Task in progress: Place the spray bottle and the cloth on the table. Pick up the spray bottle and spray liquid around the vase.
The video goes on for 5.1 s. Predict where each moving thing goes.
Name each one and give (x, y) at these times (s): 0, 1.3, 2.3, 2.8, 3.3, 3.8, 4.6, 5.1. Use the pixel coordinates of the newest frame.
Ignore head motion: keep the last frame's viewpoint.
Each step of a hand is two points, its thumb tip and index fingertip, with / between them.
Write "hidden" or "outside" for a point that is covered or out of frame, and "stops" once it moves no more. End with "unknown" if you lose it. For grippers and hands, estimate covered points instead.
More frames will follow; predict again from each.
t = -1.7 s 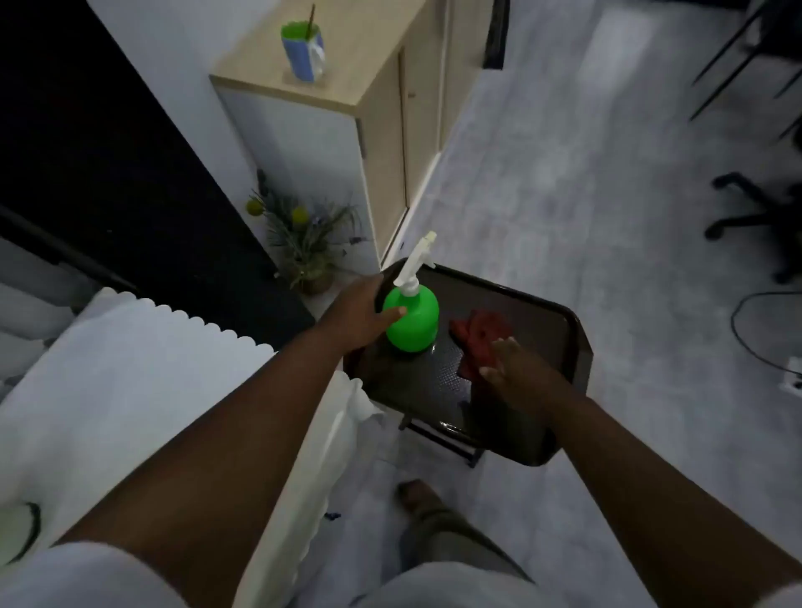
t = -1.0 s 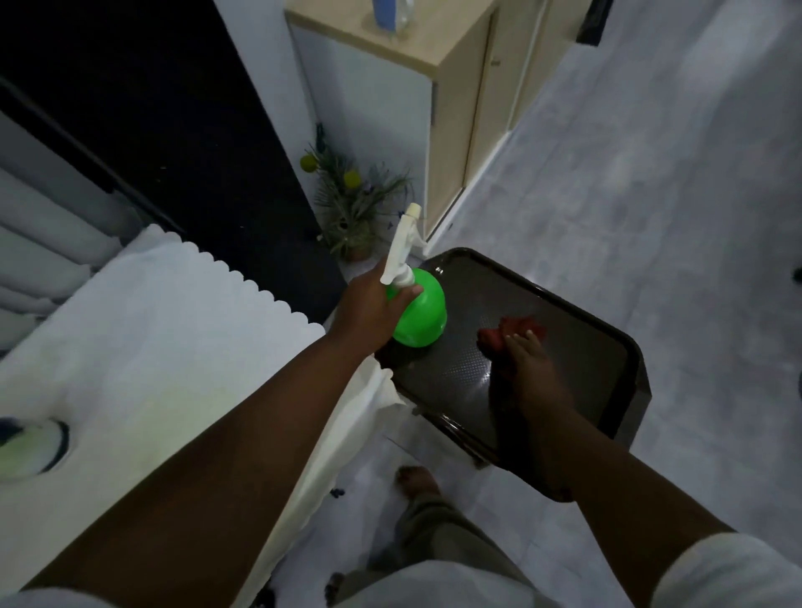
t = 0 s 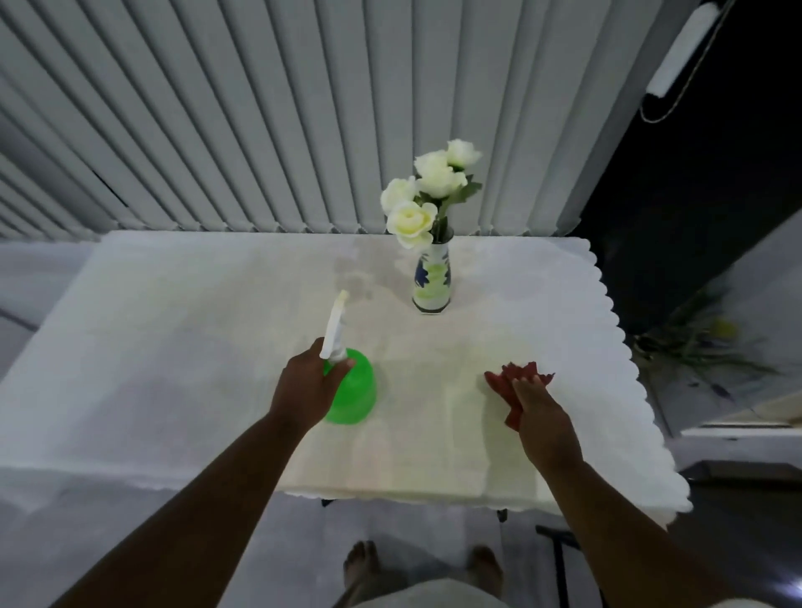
green spray bottle: (347, 379) (419, 367) (497, 408) (488, 443) (444, 446) (473, 460) (536, 476) (500, 416)
blue-patterned vase with white roses: (432, 270) (432, 270) (423, 266) (410, 266) (413, 274) (416, 275) (408, 266) (416, 272)
left hand: (348, 360)/(336, 345) (377, 325)/(367, 309) (439, 212)/(421, 186) (410, 212)/(403, 180) (428, 201)/(420, 191) (412, 211)/(400, 201) (393, 228)/(403, 191) (427, 246)/(420, 217)
right hand: (510, 398)/(489, 376) (425, 335)/(429, 308) (476, 317)/(477, 327) (468, 367)/(456, 351) (441, 371)/(434, 360) (466, 384)/(459, 371) (504, 390)/(490, 372) (500, 361)/(502, 331)

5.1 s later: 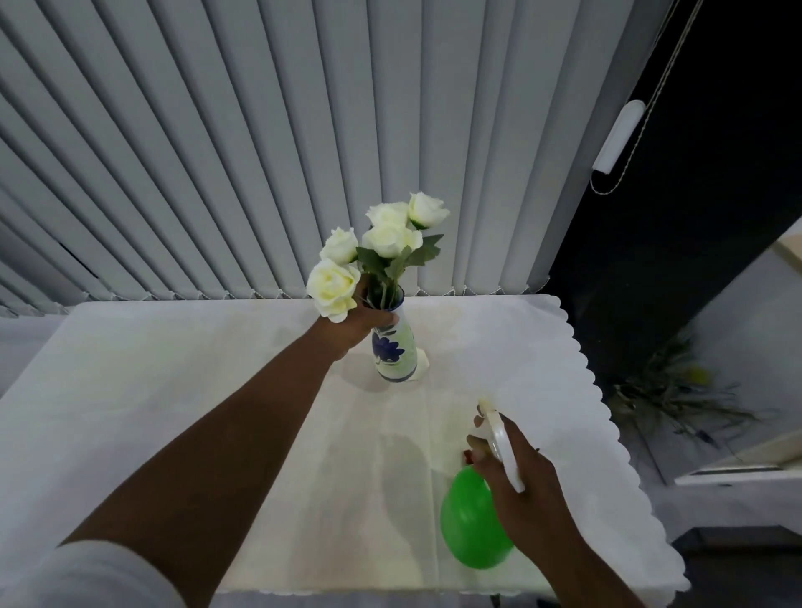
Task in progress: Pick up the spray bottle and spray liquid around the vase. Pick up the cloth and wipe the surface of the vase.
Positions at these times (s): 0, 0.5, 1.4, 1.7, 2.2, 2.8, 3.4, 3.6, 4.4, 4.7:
green spray bottle: (477, 505) (467, 461) (368, 431) (238, 445) (208, 452) (263, 443) stops
dark red cloth: (514, 460) (514, 460) (514, 460) (514, 460) (514, 460) (514, 460) (495, 456) (498, 450) (402, 339) (399, 386)
blue-patterned vase with white roses: (391, 341) (407, 343) (405, 339) (405, 339) (405, 339) (405, 339) (407, 342) (408, 343) (384, 356) (378, 351)
left hand: (398, 321)/(391, 291) (411, 329)/(412, 297) (359, 477)/(361, 411) (301, 475)/(265, 421) (269, 468)/(243, 426) (346, 520)/(303, 486) (422, 340)/(397, 318) (430, 318)/(407, 298) (412, 268)/(402, 271) (392, 258)/(388, 257)
right hand: (474, 444)/(475, 410) (477, 433)/(478, 398) (371, 406)/(378, 366) (234, 422)/(267, 377) (202, 430)/(241, 380) (378, 432)/(410, 393) (494, 488)/(492, 456) (512, 482)/(498, 446) (400, 373)/(409, 326) (391, 422)/(395, 369)

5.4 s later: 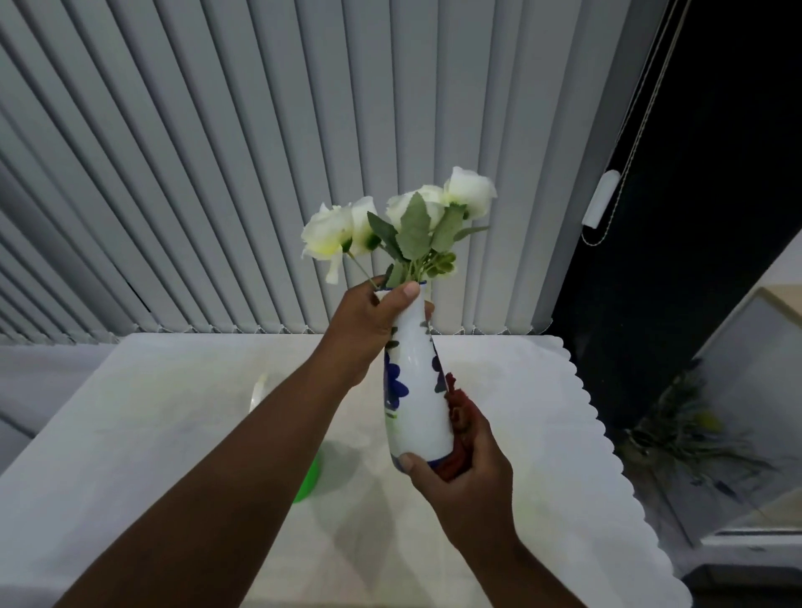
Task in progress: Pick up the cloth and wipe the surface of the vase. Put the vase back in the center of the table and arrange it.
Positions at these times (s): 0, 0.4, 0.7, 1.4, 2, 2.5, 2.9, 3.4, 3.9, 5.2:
dark red cloth: (457, 432) (426, 389) (463, 408) (422, 385) (455, 417) (461, 404) (458, 418) (442, 382) (468, 408) (501, 510)
blue-patterned vase with white roses: (415, 380) (417, 394) (418, 380) (417, 403) (421, 385) (419, 393) (426, 385) (421, 393) (430, 378) (421, 365)
left hand: (421, 286)/(425, 292) (446, 308)/(439, 304) (422, 294)/(432, 290) (449, 310)/(438, 313) (441, 298)/(413, 299) (442, 320)/(442, 305) (445, 296)/(428, 312) (446, 323)/(440, 307) (448, 302)/(440, 295) (436, 337)/(420, 322)
right hand: (398, 465)/(447, 395) (413, 407)/(448, 338) (403, 457)/(431, 367) (388, 404)/(437, 321) (399, 456)/(451, 377) (406, 439)/(425, 370) (402, 450)/(452, 378) (414, 367)/(420, 315) (405, 441)/(431, 387) (431, 399)/(450, 367)

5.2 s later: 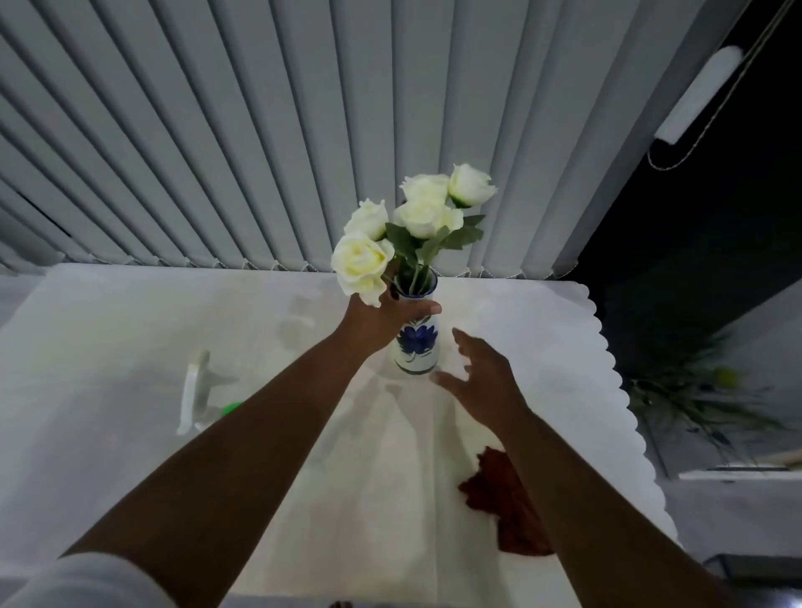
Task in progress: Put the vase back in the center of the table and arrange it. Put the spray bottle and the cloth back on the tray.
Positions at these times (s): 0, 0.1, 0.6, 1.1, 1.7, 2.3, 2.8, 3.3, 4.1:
green spray bottle: (221, 411) (221, 411) (221, 411) (221, 411) (221, 411) (234, 462) (362, 477) outside outside
dark red cloth: (506, 499) (506, 499) (506, 499) (506, 499) (506, 499) (497, 486) (550, 473) outside outside
left hand: (440, 303)/(417, 276) (436, 304)/(420, 285) (432, 314)/(424, 296) (429, 321)/(415, 294) (365, 406)/(342, 380) (240, 426)/(217, 420) (366, 428)/(346, 429) outside/(771, 530) outside
right hand: (428, 375)/(453, 331) (414, 354)/(432, 307) (407, 348)/(417, 319) (408, 351)/(416, 317) (441, 404)/(469, 363) (507, 514)/(510, 474) (567, 499)/(542, 470) outside outside

